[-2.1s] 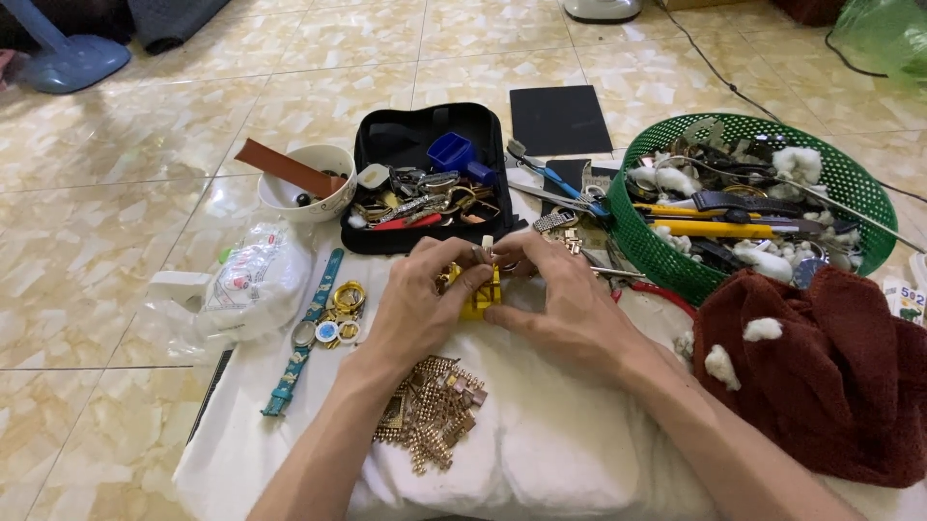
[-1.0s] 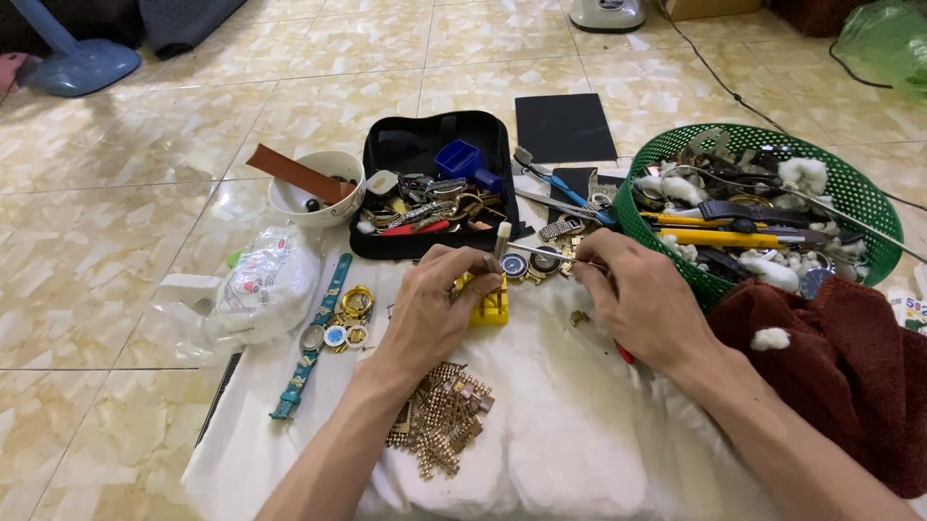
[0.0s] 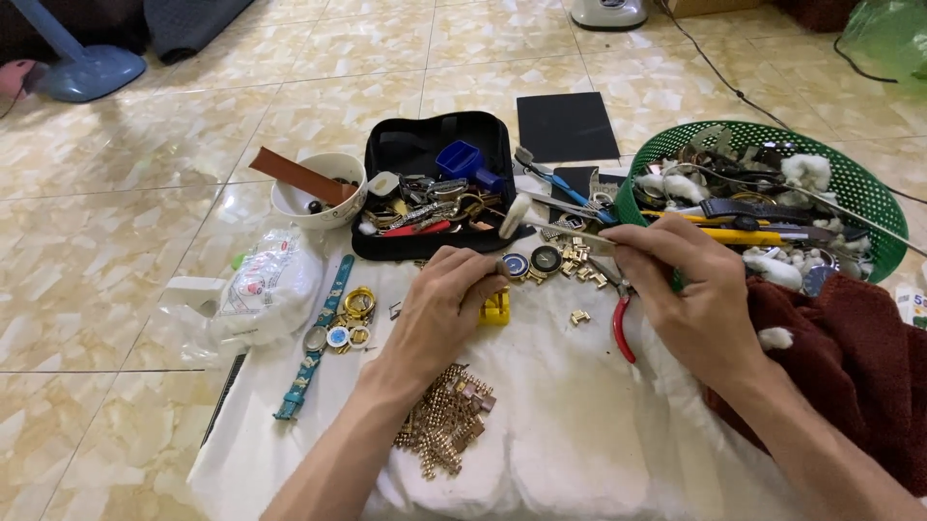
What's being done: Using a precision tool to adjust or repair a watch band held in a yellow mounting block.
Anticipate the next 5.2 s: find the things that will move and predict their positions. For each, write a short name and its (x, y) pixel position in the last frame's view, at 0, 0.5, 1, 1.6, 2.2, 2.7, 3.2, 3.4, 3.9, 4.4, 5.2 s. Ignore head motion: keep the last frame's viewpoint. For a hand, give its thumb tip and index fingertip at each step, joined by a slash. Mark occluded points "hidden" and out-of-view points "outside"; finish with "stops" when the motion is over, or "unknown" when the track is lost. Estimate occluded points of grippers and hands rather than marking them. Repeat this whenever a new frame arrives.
small watchmaker's hammer: (571, 233) (564, 247) (572, 234) (567, 246) (561, 251) (584, 217) (553, 274) (552, 276) (564, 281) stops
gold link watch band: hidden hidden hidden hidden hidden hidden (463, 284) (452, 274) (454, 270) (440, 274) (441, 282)
thin metal pin punch: hidden hidden hidden hidden hidden hidden (494, 268) (477, 258) (436, 232) (393, 221) (416, 229)
left hand: (505, 272)/(510, 274) (503, 274)/(512, 275) (503, 274)/(511, 275) (504, 285)/(509, 270) (504, 286)/(510, 266) (502, 288)/(507, 275) (502, 283)/(499, 270) (486, 267)/(485, 254) (456, 246)/(455, 233) (415, 230)/(412, 220) (431, 235)/(432, 230)
right hand: (611, 250)/(597, 236) (615, 253)/(597, 237) (615, 259)/(595, 246) (619, 262)/(600, 244) (621, 257)/(604, 246) (628, 254)/(612, 234) (586, 277)/(568, 268) (579, 280)/(570, 273) (470, 275)/(470, 268) (449, 297)/(447, 296) (445, 260)/(444, 250)

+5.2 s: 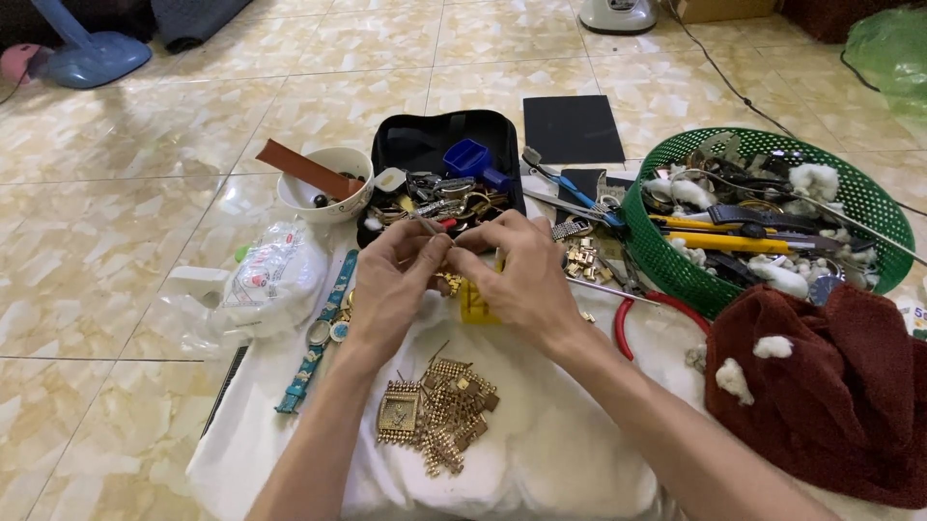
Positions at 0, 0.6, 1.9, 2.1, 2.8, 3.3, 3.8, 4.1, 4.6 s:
gold link watch band: (450, 279) (451, 271) (446, 270) (450, 271) (469, 275) stops
thin metal pin punch: (427, 226) (409, 226) (470, 244) (480, 247) (489, 252) (495, 256) stops
left hand: (442, 232)/(443, 227) (422, 226)/(425, 232) (486, 256)/(479, 230) (492, 254)/(495, 241) (497, 257)/(501, 242) (495, 262)/(499, 249) (501, 263)/(504, 251) stops
right hand: (456, 257)/(454, 248) (461, 245)/(460, 240) (511, 288)/(507, 282) (511, 291)/(505, 283) (521, 291)/(508, 281) (520, 293)/(505, 284) (520, 294)/(506, 283) (516, 298)/(505, 286) (512, 294)/(499, 288)

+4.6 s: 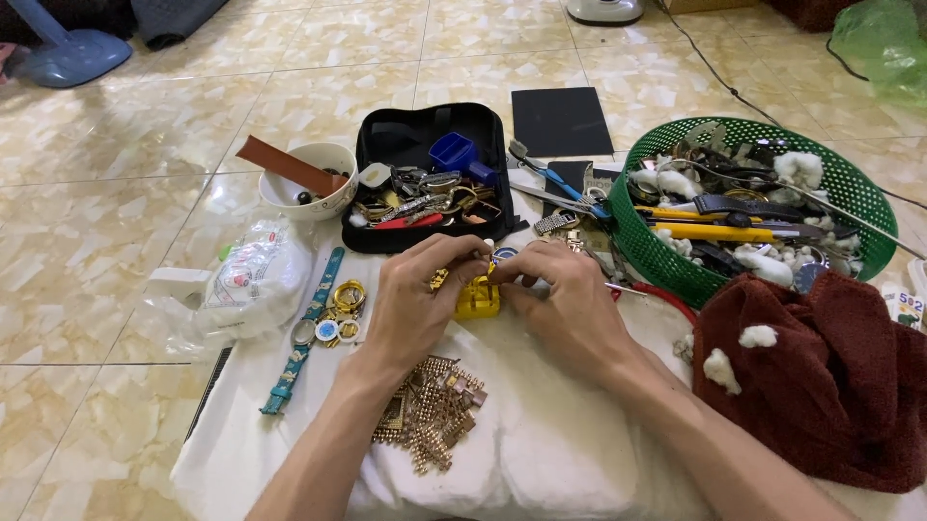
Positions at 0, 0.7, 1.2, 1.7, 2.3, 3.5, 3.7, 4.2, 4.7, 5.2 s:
small watchmaker's hammer: (562, 274) (562, 274) (562, 274) (562, 274) (562, 274) (549, 269) (555, 255) (564, 250) (567, 239) (564, 248)
gold link watch band: (453, 274) (453, 276) (450, 278) (453, 276) (450, 278) (449, 284) (449, 285) (446, 289) stops
left hand: (486, 261)/(493, 249) (485, 268)/(483, 246) (492, 270)/(491, 237) (493, 272)/(498, 255) (488, 271)/(498, 258) (495, 272)/(504, 265) stops
right hand: (501, 292)/(488, 285) (500, 293)/(492, 286) (502, 297)/(497, 285) (503, 296)/(493, 287) (501, 299)/(496, 288) (563, 275)/(566, 276) (576, 269)/(569, 266) (593, 261)/(579, 256) (602, 246)/(586, 237) (603, 245)/(587, 240)

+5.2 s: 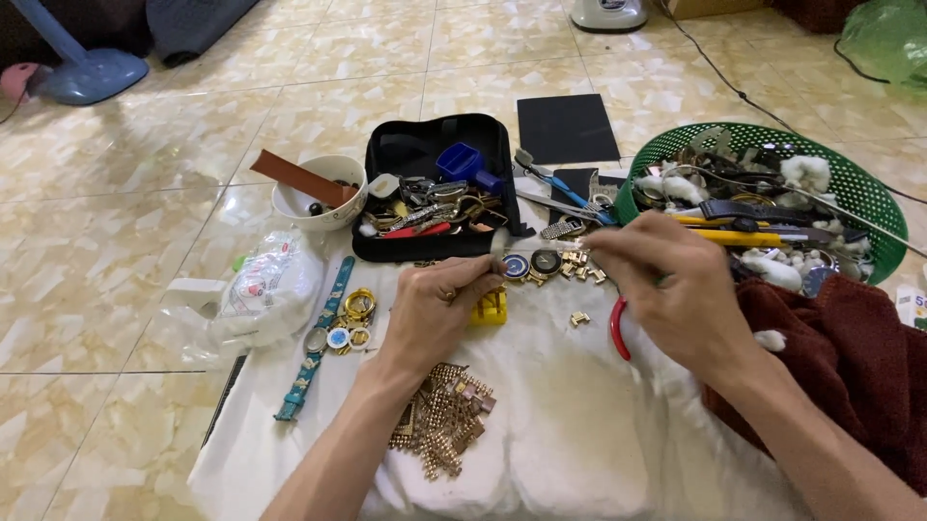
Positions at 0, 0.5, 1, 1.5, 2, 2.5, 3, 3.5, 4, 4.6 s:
small watchmaker's hammer: (562, 247) (566, 227) (556, 242) (559, 243) (570, 218) (557, 243) (565, 230) (555, 254) (551, 269) (560, 279)
gold link watch band: (446, 294) (446, 292) (444, 292) (443, 295) (448, 293) (446, 295) (451, 292) (457, 291) (460, 278) (453, 269)
thin metal pin punch: hidden hidden hidden hidden hidden hidden hidden hidden (475, 248) (440, 232)
left hand: (500, 277)/(508, 262) (500, 276)/(506, 259) (500, 278)/(505, 259) (498, 278)/(504, 260) (498, 279)/(504, 259) (500, 280)/(505, 258) (500, 284)/(505, 263) (502, 286)/(504, 268) (487, 263)/(488, 247) (457, 243)/(458, 227)
right hand: (602, 243)/(585, 239) (601, 249)/(585, 240) (599, 246)/(580, 241) (595, 250)/(579, 243) (601, 243)/(584, 236) (606, 241)/(588, 235) (598, 254)/(582, 248) (597, 259)/(579, 253) (591, 279)/(559, 262) (472, 278)/(474, 280)

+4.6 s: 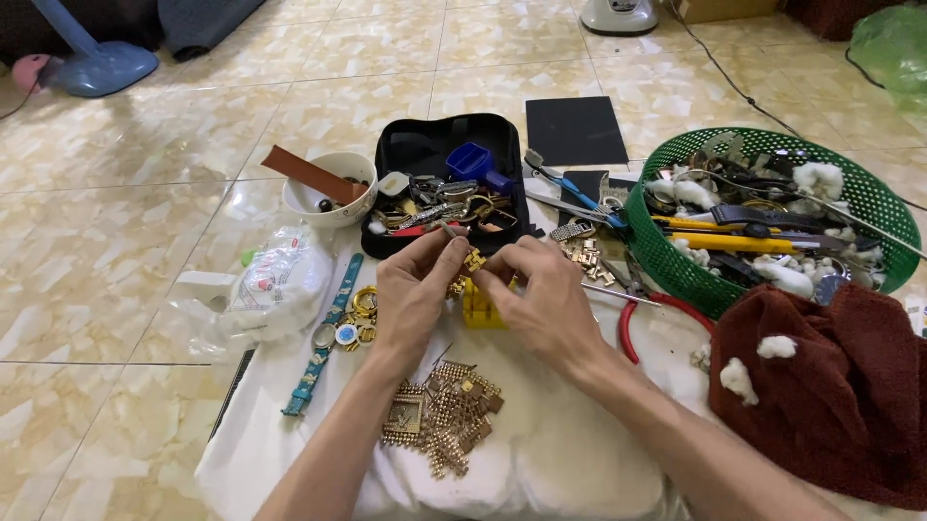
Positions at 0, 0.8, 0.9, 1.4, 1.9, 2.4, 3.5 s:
gold link watch band: (466, 271) (431, 275) (431, 275) (431, 275) (431, 275) (431, 275) (439, 277)
thin metal pin punch: (449, 233) (400, 228) (392, 223) (420, 238) (422, 239) (407, 226) (420, 244)
left hand: (467, 244)/(467, 229) (419, 239)/(423, 228) (413, 237)/(418, 226) (439, 255)/(435, 244) (449, 248)/(444, 249) (434, 233)/(430, 235) (435, 257)/(441, 248)
right hand: (480, 280)/(483, 282) (420, 297)/(424, 296) (418, 303)/(422, 300) (431, 270)/(438, 258) (445, 264)/(440, 257) stops

